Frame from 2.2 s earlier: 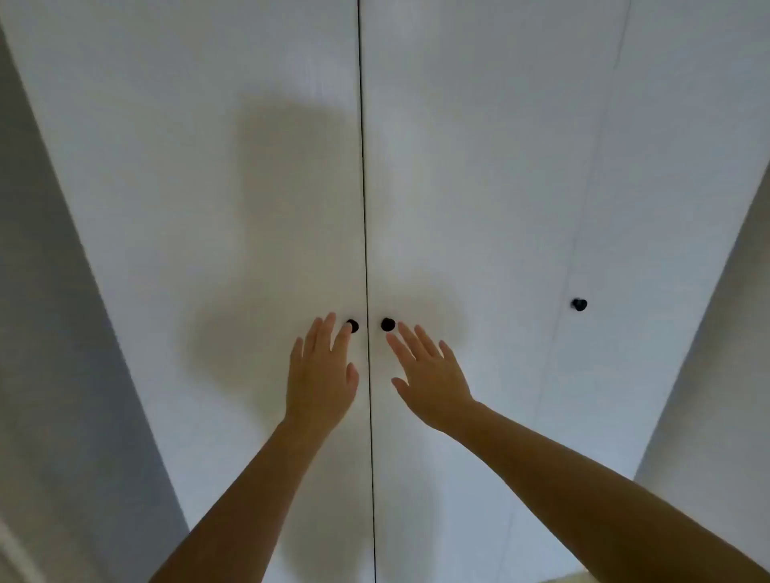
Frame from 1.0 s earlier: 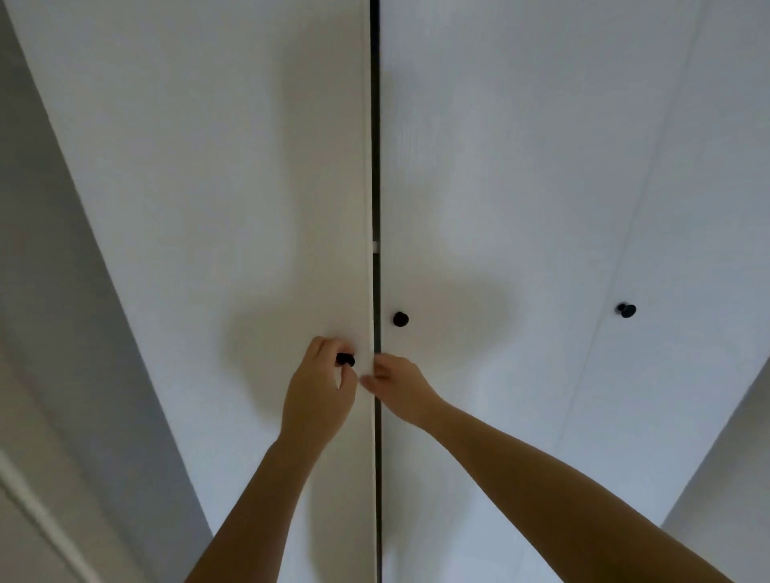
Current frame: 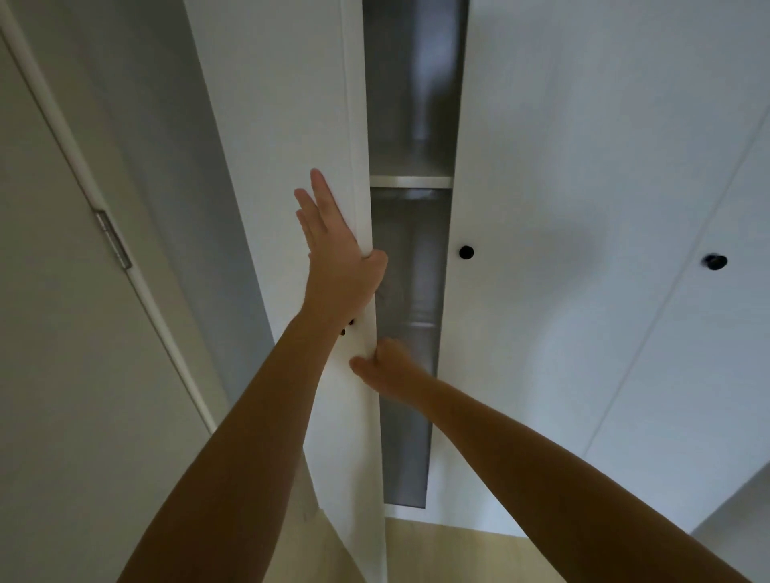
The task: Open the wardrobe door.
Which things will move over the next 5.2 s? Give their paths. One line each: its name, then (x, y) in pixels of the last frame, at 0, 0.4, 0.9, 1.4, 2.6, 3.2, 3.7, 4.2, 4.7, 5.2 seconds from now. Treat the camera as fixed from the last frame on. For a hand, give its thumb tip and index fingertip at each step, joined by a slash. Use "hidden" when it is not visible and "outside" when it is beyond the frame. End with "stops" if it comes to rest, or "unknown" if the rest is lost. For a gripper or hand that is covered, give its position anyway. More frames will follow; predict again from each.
white wardrobe door with black knob: (301, 258) (278, 293) (255, 289) (233, 279) (258, 360) (258, 360) (258, 360) (258, 360) hidden hidden
white wardrobe door with black knob: (571, 252) (571, 252) (571, 252) (571, 252) (571, 252) (572, 256) (560, 267) (597, 304) (674, 333) (727, 338)
left hand: (377, 242)/(317, 176) (265, 283)/(205, 190) (104, 306)/(104, 305) (33, 313)/(35, 283) (363, 354)/(340, 313) (458, 295)/(457, 276) (463, 316)/(447, 326) (528, 388)/(518, 395) (672, 474)/(644, 415) outside/(710, 431)
right hand: (352, 361)/(358, 365) (260, 397)/(262, 374) (123, 412)/(143, 388) (62, 409)/(128, 359) (473, 292)/(490, 258) (475, 263)/(455, 253) (448, 205)/(514, 157) (538, 256)/(611, 181) (733, 324)/outside outside

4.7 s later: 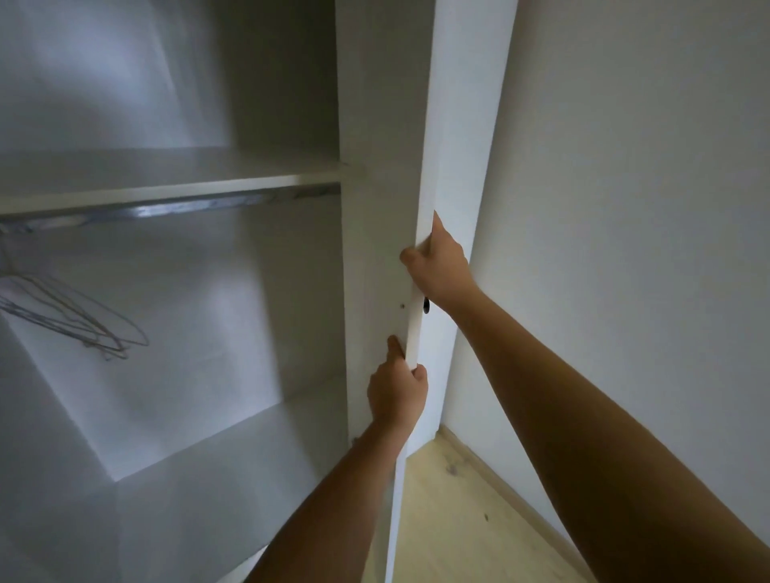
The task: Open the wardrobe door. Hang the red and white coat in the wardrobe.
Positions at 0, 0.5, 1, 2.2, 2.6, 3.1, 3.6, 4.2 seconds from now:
white wardrobe door with black knob: (385, 270) (411, 262) (450, 239) (588, 468) hidden hidden hidden hidden
left hand: (415, 359)/(390, 332) (460, 351)/(423, 324) (515, 331)/(464, 288) outside outside unknown
right hand: (405, 248)/(413, 206) (458, 246)/(453, 233) (511, 229)/(506, 236) outside unknown

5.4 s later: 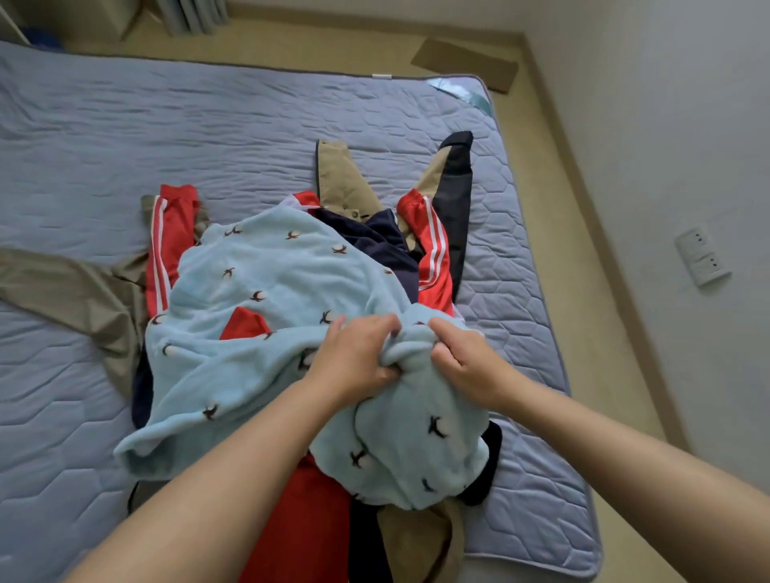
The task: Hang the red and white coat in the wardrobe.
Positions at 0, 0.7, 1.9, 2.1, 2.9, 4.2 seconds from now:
light blue fleece pajama pants: (379, 397) (569, 577) hidden hidden outside outside
red shirt: (301, 517) (301, 517) (301, 517) (301, 517) (301, 517) (293, 473)

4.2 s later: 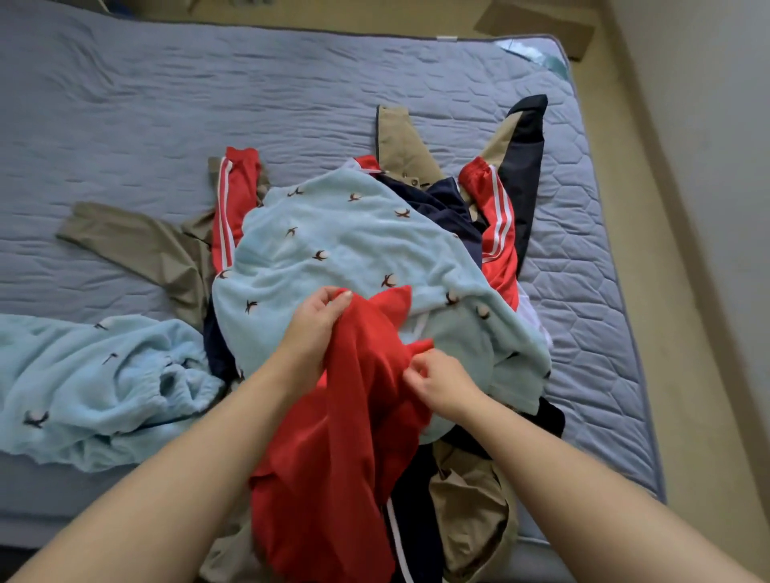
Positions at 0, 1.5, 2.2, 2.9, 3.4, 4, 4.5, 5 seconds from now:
red shirt: (343, 433) (35, 128) (97, 190) stops
light blue fleece pajama top: (367, 264) (367, 264) (367, 264) (365, 318) (335, 289) (300, 255) outside (94, 145)
left hand: (348, 292)/(353, 295) (95, 208)/(78, 172) (337, 333)/(334, 311) (348, 325)/(339, 343) unknown
right hand: (405, 371)/(409, 375) (239, 236)/(247, 217) (422, 339)/(422, 318) (452, 335)/(445, 287) unknown

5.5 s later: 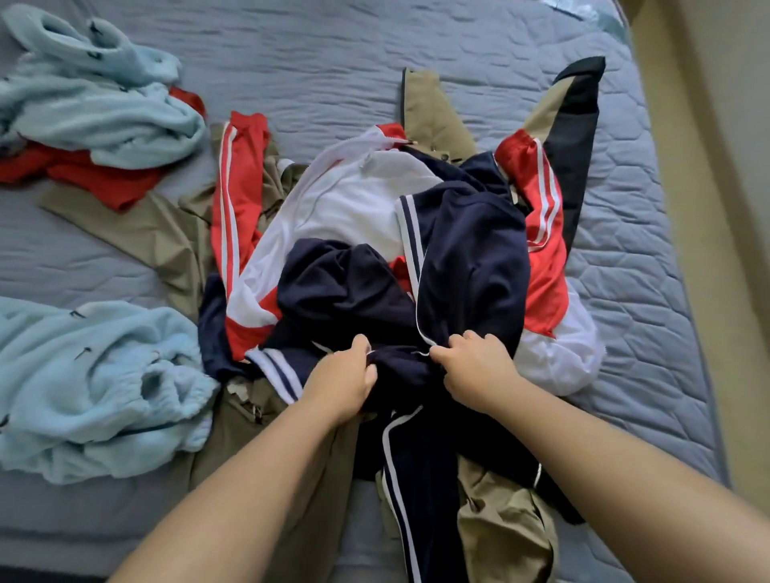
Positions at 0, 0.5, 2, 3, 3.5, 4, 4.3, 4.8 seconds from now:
navy garment with white stripes: (415, 307) (443, 343) hidden hidden hidden hidden hidden hidden
red and white coat: (355, 210) (355, 210) (355, 210) (432, 278) hidden hidden hidden hidden
left hand: (373, 361)/(365, 357) (350, 371)/(347, 360) (247, 388)/(258, 377) (340, 187)/(342, 188) unknown
right hand: (448, 367)/(435, 351) (503, 349)/(516, 340) (411, 383)/(414, 376) (651, 186)/(616, 190) unknown

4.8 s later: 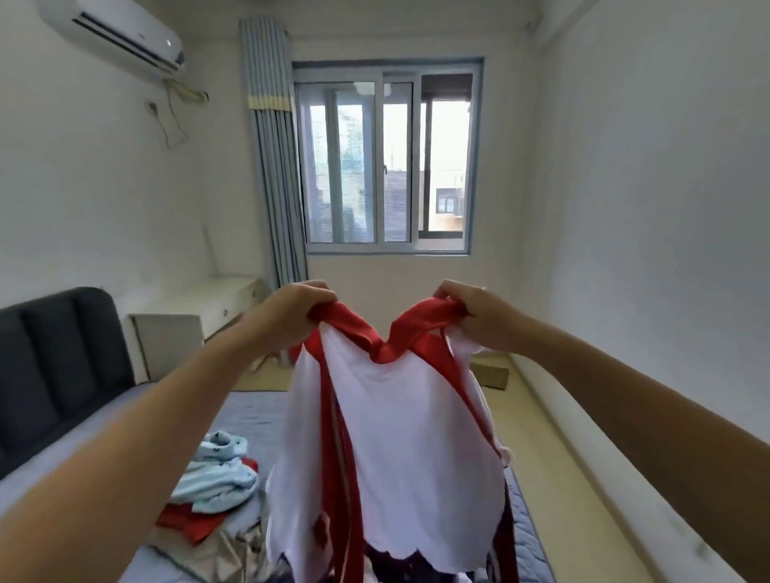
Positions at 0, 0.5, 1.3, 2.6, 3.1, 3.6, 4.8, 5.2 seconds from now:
red and white coat: (397, 445) (393, 448) (398, 449) (404, 537) (401, 509) outside outside outside
left hand: (311, 316)/(332, 318) (366, 306)/(363, 288) (339, 336)/(349, 321) (322, 415)/(327, 428) (329, 359)/(333, 363) outside/(346, 580) outside outside
right hand: (461, 317)/(436, 310) (399, 354)/(392, 342) (398, 367)/(410, 361) (485, 421)/(469, 411) (471, 368)/(455, 371) outside/(427, 574) outside outside

